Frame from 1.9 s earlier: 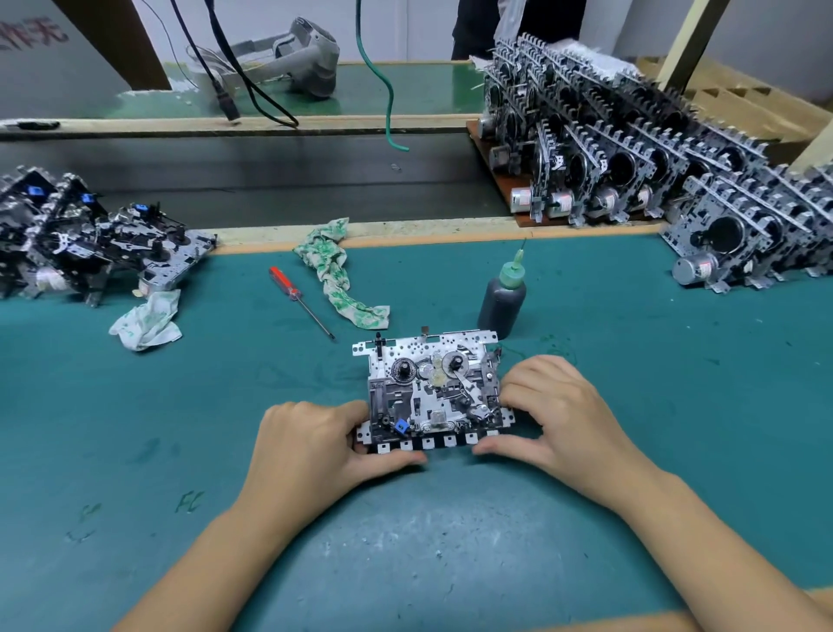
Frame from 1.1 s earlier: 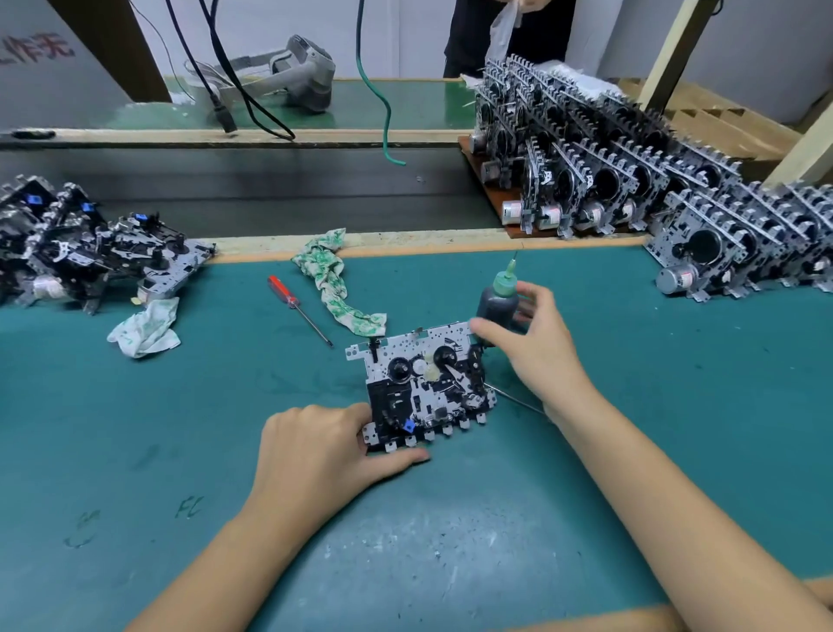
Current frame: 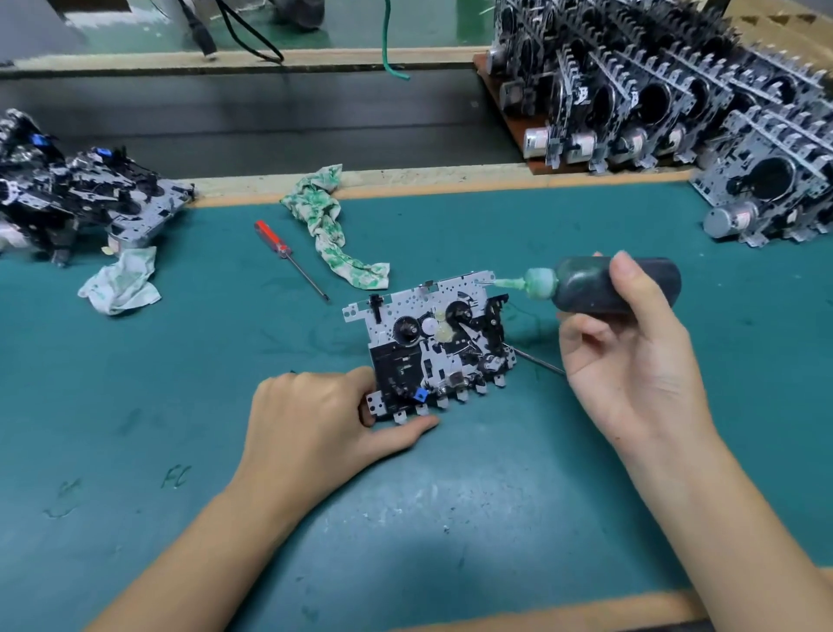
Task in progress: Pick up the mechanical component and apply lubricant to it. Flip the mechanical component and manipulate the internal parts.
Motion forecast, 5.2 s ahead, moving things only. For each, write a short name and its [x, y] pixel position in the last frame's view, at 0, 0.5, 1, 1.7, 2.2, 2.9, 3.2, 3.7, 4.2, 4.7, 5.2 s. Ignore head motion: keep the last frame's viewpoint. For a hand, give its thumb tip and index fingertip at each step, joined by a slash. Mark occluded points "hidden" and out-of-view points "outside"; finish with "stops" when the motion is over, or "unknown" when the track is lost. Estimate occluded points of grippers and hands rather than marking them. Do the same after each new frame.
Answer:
metal cassette mechanism: [432, 347] [432, 346] [432, 346] [432, 345] [433, 345] [433, 343] [425, 328] [423, 324] [304, 329] [451, 367] [435, 364]
dark lubricant bottle with green nozzle: [609, 284] [588, 315] [582, 316] [575, 316] [572, 317] [582, 263] [544, 272] [524, 258] stops
left hand: [431, 411]/[366, 415] [433, 407]/[361, 427] [431, 409]/[356, 429] [431, 410]/[358, 427] [432, 409]/[359, 426] [425, 405]/[352, 422] [412, 385]/[333, 413] [409, 374]/[327, 401] [262, 369]/[210, 353] [480, 444]/[454, 373] [408, 450]/[407, 278]
right hand: [613, 259]/[616, 271] [583, 276]/[548, 318] [568, 275]/[549, 312] [561, 279]/[542, 319] [554, 283]/[538, 321] [576, 259]/[609, 261] [519, 277]/[552, 254] [536, 251]/[575, 224] [498, 291]/[486, 323] [514, 292]/[486, 326] [497, 295]/[481, 333]

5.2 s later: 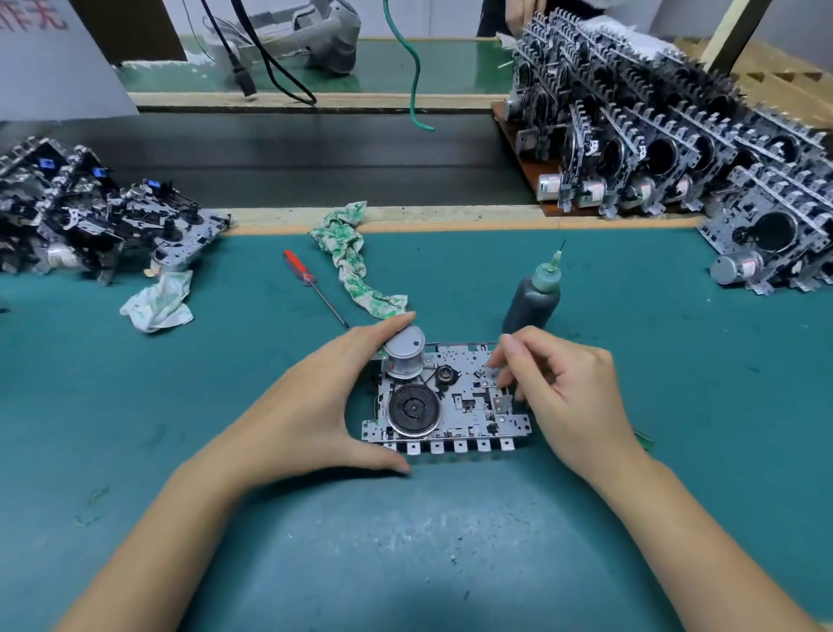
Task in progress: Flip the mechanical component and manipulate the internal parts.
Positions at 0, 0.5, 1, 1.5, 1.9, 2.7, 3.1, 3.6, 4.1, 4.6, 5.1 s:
metal cassette mechanism: [449, 396] [451, 396] [454, 397] [458, 409] [450, 406] [438, 387] [457, 404] [458, 410] [459, 407] [461, 413] [829, 437]
left hand: [420, 478]/[426, 313] [421, 470]/[427, 319] [431, 485]/[433, 325] [418, 392]/[416, 351] [414, 385]/[409, 355] [455, 410]/[438, 383] [455, 358]/[457, 360] [451, 359]/[457, 371] [451, 360]/[459, 370] [461, 377]/[463, 378] [814, 341]/[825, 318]
right hand: [510, 334]/[493, 368] [508, 335]/[494, 366] [519, 327]/[510, 359] [552, 384]/[546, 458] [466, 433]/[463, 479] [448, 398]/[452, 324] [446, 417]/[453, 373] [447, 419]/[459, 374] [519, 399]/[505, 413] [471, 376]/[505, 379] outside

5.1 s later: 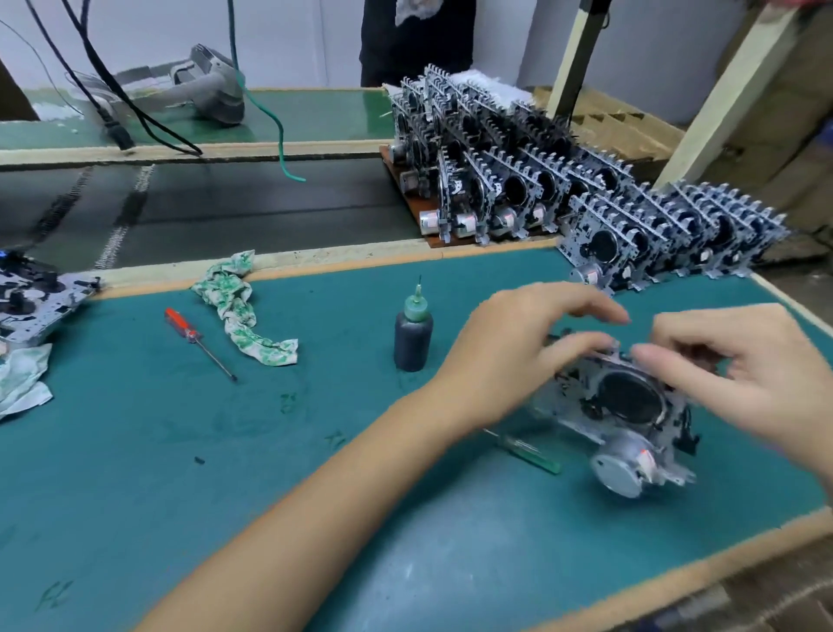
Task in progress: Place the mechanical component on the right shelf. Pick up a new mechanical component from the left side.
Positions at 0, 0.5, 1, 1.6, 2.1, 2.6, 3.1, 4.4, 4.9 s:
metal cassette mechanism: [618, 414] [564, 266] [573, 249] [562, 253] stops
metal cassette mechanism: hidden hidden hidden hidden hidden outside outside [331, 433] [338, 433]
left hand: [606, 338]/[613, 318] [558, 298]/[548, 278] [547, 309]/[559, 259] [265, 380]/[297, 400] outside outside outside [327, 515]/[320, 360] [325, 495]/[323, 357]
right hand: [624, 345]/[676, 381] [580, 242]/[594, 266] [591, 218]/[610, 222] [206, 324]/[253, 350] outside outside outside [388, 418]/[410, 436] [398, 403]/[408, 423]

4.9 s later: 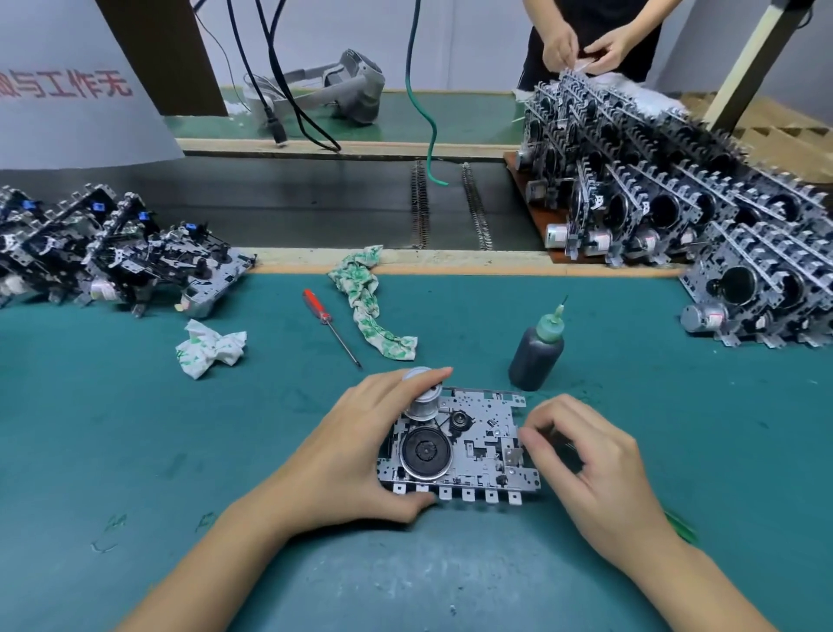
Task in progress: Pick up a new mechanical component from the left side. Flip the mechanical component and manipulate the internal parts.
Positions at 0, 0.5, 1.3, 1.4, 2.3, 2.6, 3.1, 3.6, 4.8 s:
metal cassette mechanism: [461, 442] [463, 445] [463, 449] [462, 447] [456, 416] [482, 412] [423, 407] [421, 412] [427, 413]
green-handled screwdriver: [677, 525] [677, 525] [677, 525] hidden hidden hidden hidden hidden [533, 477]
left hand: [438, 499]/[457, 364] [440, 532]/[452, 366] [445, 527]/[456, 365] [445, 528]/[457, 366] [437, 468]/[425, 332] [379, 370]/[434, 427] [423, 363]/[483, 381] [399, 351]/[471, 381] [399, 350]/[469, 385]
right hand: [526, 425]/[529, 446] [534, 416]/[536, 435] [482, 466]/[478, 398] [468, 491]/[470, 376] [456, 497]/[443, 406] [493, 411]/[394, 417] [480, 417]/[474, 435] [517, 416]/[539, 430] [458, 427]/[481, 480]

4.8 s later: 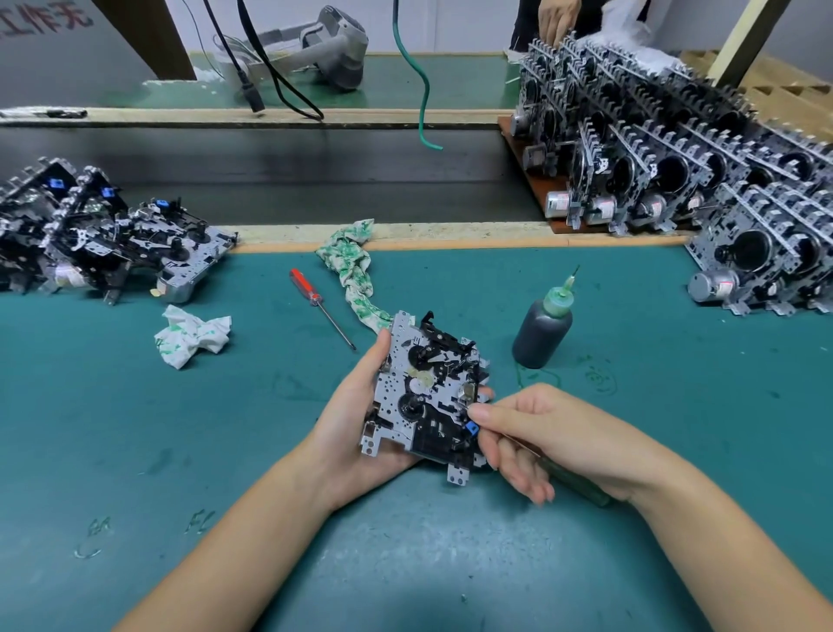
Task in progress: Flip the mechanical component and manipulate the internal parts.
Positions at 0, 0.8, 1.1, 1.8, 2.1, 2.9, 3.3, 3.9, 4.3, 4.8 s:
green-handled screwdriver: [553, 466] [551, 471] [560, 480] [558, 479] [574, 488] [575, 495] [588, 503] [588, 497] [587, 502] [585, 494]
left hand: [396, 331]/[472, 365] [395, 333]/[471, 364] [399, 330]/[471, 361] [399, 334]/[469, 364] [398, 333]/[466, 362] [399, 331]/[469, 362] [409, 332]/[477, 359] [381, 322]/[472, 358] [398, 335]/[474, 361] [404, 337]/[474, 363]
right hand: [463, 410]/[489, 465] [460, 407]/[498, 466] [462, 400]/[506, 462] [472, 400]/[517, 461] [469, 404]/[513, 465] [467, 402]/[523, 464] [465, 407]/[534, 461] [478, 388]/[539, 450] [470, 398]/[531, 463] [469, 403]/[541, 464]

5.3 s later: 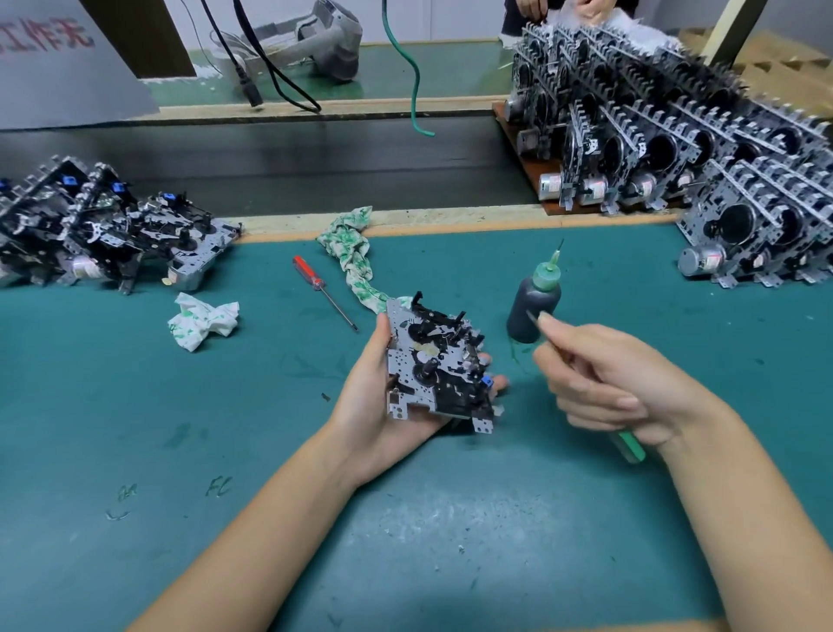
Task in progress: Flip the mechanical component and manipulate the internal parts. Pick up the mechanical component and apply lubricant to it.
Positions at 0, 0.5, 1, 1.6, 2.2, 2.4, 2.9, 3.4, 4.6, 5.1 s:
metal cassette mechanism: [437, 365] [438, 362] [437, 374] [438, 375] [437, 377] [435, 374] [436, 368] [417, 374] stops
dark lubricant bottle with green nozzle: [534, 304] [534, 304] [534, 304] [534, 304] [534, 304] [534, 304] [534, 304] [534, 304] [567, 319] [559, 319]
green-handled screwdriver: [612, 427] [596, 427] [578, 448] [586, 458] [590, 461] [585, 460] [582, 435] [516, 385] stops
left hand: [387, 310]/[475, 335] [368, 301]/[471, 333] [396, 321]/[470, 345] [395, 321]/[470, 346] [396, 322]/[471, 347] [389, 311]/[474, 347] [367, 300]/[474, 339] [390, 320]/[455, 339] stops
right hand: [533, 314]/[576, 381] [517, 331]/[546, 381] [472, 380]/[527, 433] [470, 377]/[535, 421] [471, 379]/[540, 425] [470, 376]/[534, 435] [493, 374]/[531, 410] [528, 304]/[584, 280] [559, 290]/[567, 322] [546, 293]/[562, 327]

